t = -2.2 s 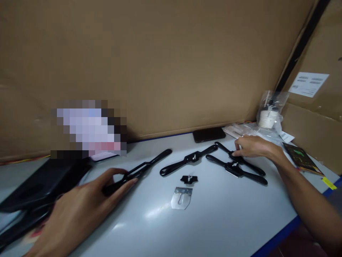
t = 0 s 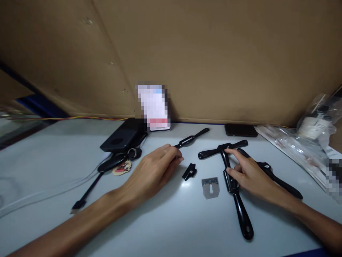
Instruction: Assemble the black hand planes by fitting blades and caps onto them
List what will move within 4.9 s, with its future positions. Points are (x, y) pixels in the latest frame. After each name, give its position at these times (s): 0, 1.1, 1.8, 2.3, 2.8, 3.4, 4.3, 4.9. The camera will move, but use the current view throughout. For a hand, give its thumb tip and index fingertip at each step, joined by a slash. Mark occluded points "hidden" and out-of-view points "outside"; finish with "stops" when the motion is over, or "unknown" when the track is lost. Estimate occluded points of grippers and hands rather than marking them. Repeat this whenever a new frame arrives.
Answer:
black hand plane body: (231, 180) (217, 180) (208, 192) (209, 188) (206, 190) stops
slotted steel blade: (211, 188) (188, 172) (186, 167) stops
black blade cap: hidden (221, 180) (211, 192) (209, 191) (206, 193) stops
silver wing screw: hidden (222, 178) (213, 191) (211, 191) (209, 192) (209, 191) (208, 191) (211, 191)
left hand: (179, 157)/(180, 163) (184, 167)/(194, 164) (199, 208)/(208, 187) (190, 194)/(209, 182) (188, 192)/(207, 181) stops
right hand: (229, 168)/(222, 152) (228, 178)/(225, 178) (220, 190)/(217, 192) (215, 189)/(218, 185) (215, 199)/(206, 194) (216, 201)/(211, 201) (216, 200)/(205, 201) (214, 198)/(206, 191)

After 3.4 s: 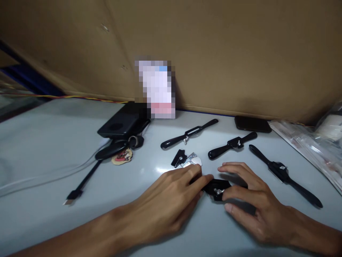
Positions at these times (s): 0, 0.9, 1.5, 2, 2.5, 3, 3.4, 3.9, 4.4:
black hand plane body: (216, 188) (215, 188) (215, 189) (216, 186) (212, 166) (204, 157) (181, 135) (194, 132) (194, 132)
slotted steel blade: hidden hidden hidden (213, 189) (210, 169) (199, 164) stops
black blade cap: (217, 192) (217, 192) (217, 192) (217, 197) (221, 199) (225, 197) stops
silver wing screw: (219, 192) (217, 191) (221, 191) hidden hidden hidden hidden (234, 183) (234, 184)
left hand: (196, 190)/(215, 181) (194, 190)/(214, 182) (194, 190)/(214, 181) (196, 188)/(211, 181) (186, 168)/(208, 164) (188, 159)/(198, 155) (175, 134)/(177, 127) (177, 135)/(180, 124) (220, 226)/(241, 191)
right hand: (227, 204)/(222, 204) (227, 202)/(214, 202) (224, 199)/(215, 191) (231, 213)/(217, 215) (226, 199)/(218, 207) (232, 182)/(225, 188) (232, 186)/(224, 191) (252, 155)/(242, 150) (237, 158)/(233, 142)

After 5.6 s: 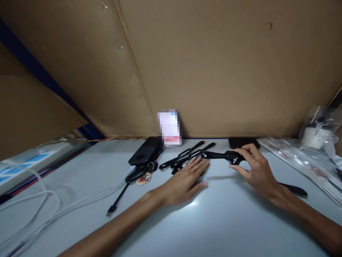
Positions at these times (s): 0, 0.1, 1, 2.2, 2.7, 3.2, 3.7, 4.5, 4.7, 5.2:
black hand plane body: (231, 156) (227, 169) (215, 190) stops
black blade cap: (233, 158) (228, 171) (217, 192) (218, 198) stops
silver wing screw: (235, 160) (230, 171) (219, 192) (219, 193) (219, 192) (219, 193) (218, 193) (219, 196) (219, 193) (217, 195)
left hand: (207, 185)/(211, 163) (199, 170)/(207, 155) (204, 198)/(211, 184) (204, 200)/(213, 186) stops
right hand: (232, 163)/(233, 152) (227, 175)/(226, 163) (217, 193)/(223, 197) (228, 189)/(217, 193) (227, 191)/(215, 194) (228, 190)/(223, 198) (230, 189)/(222, 194) (230, 196)/(216, 198) (229, 192)/(220, 189) (221, 197)/(215, 194)

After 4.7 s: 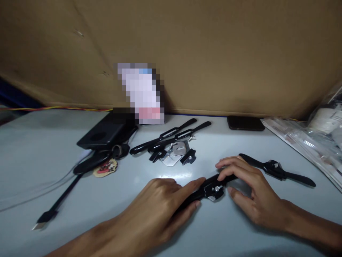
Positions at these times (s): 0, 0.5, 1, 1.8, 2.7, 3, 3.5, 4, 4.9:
silver wing screw: (217, 188) (212, 191) (209, 192) (210, 193) (208, 191) (209, 190) (208, 191) (209, 190) (216, 163)
right hand: (230, 187)/(220, 186) (221, 195)/(211, 192) (221, 196)/(210, 197) (218, 193)/(211, 199) (209, 197)/(212, 182) (216, 191)/(210, 189) (214, 188)/(211, 194) (221, 192)/(209, 191) (220, 170)/(216, 173)

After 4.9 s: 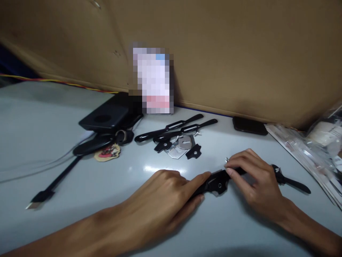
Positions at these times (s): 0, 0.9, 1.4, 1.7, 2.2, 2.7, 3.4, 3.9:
black hand plane body: (217, 182) (214, 181) (189, 137) stops
black hand plane body: (277, 174) (277, 174) (277, 174) (277, 174) (269, 171) (237, 183) (221, 189) (222, 191)
slotted steel blade: hidden (228, 186) (222, 163) (219, 151) stops
black blade cap: (219, 186) (234, 188) (221, 170) (219, 144) stops
black blade cap: (275, 172) (275, 172) (275, 172) (267, 174) (252, 177) (236, 180) (221, 187) (221, 188)
silver wing screw: (227, 161) (219, 140) hidden hidden hidden hidden hidden hidden
silver wing screw: (277, 170) (277, 170) (277, 170) (268, 171) (253, 174) (237, 176) (224, 183) (224, 184)
left hand: (199, 193)/(210, 178) (198, 190)/(208, 174) (178, 146)/(182, 134) unknown
right hand: (227, 168)/(223, 171) (247, 194)/(227, 190) (232, 178)/(217, 172) (261, 148)/(260, 150) (265, 175)/(264, 170) (245, 191)/(235, 178) (219, 186)/(228, 193) (224, 187)/(224, 193)

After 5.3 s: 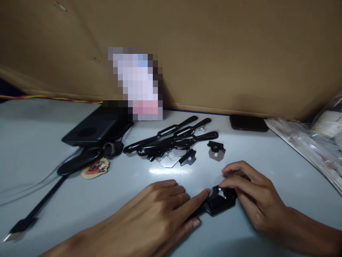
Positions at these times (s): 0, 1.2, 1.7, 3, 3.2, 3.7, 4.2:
slotted steel blade: hidden hidden hidden (218, 202) (218, 202) (218, 202) (246, 150)
black blade cap: (220, 196) (220, 196) (220, 196) (218, 194) (222, 188) (224, 180) (224, 181)
silver wing screw: (221, 193) (221, 193) (221, 193) (224, 191) (227, 182) (230, 172) (230, 170)
right hand: (239, 189)/(220, 197) (241, 188)/(224, 196) (237, 197)/(214, 203) (224, 191)/(221, 193) (228, 184)/(225, 188) (235, 175)/(226, 172) (248, 149)/(248, 150)

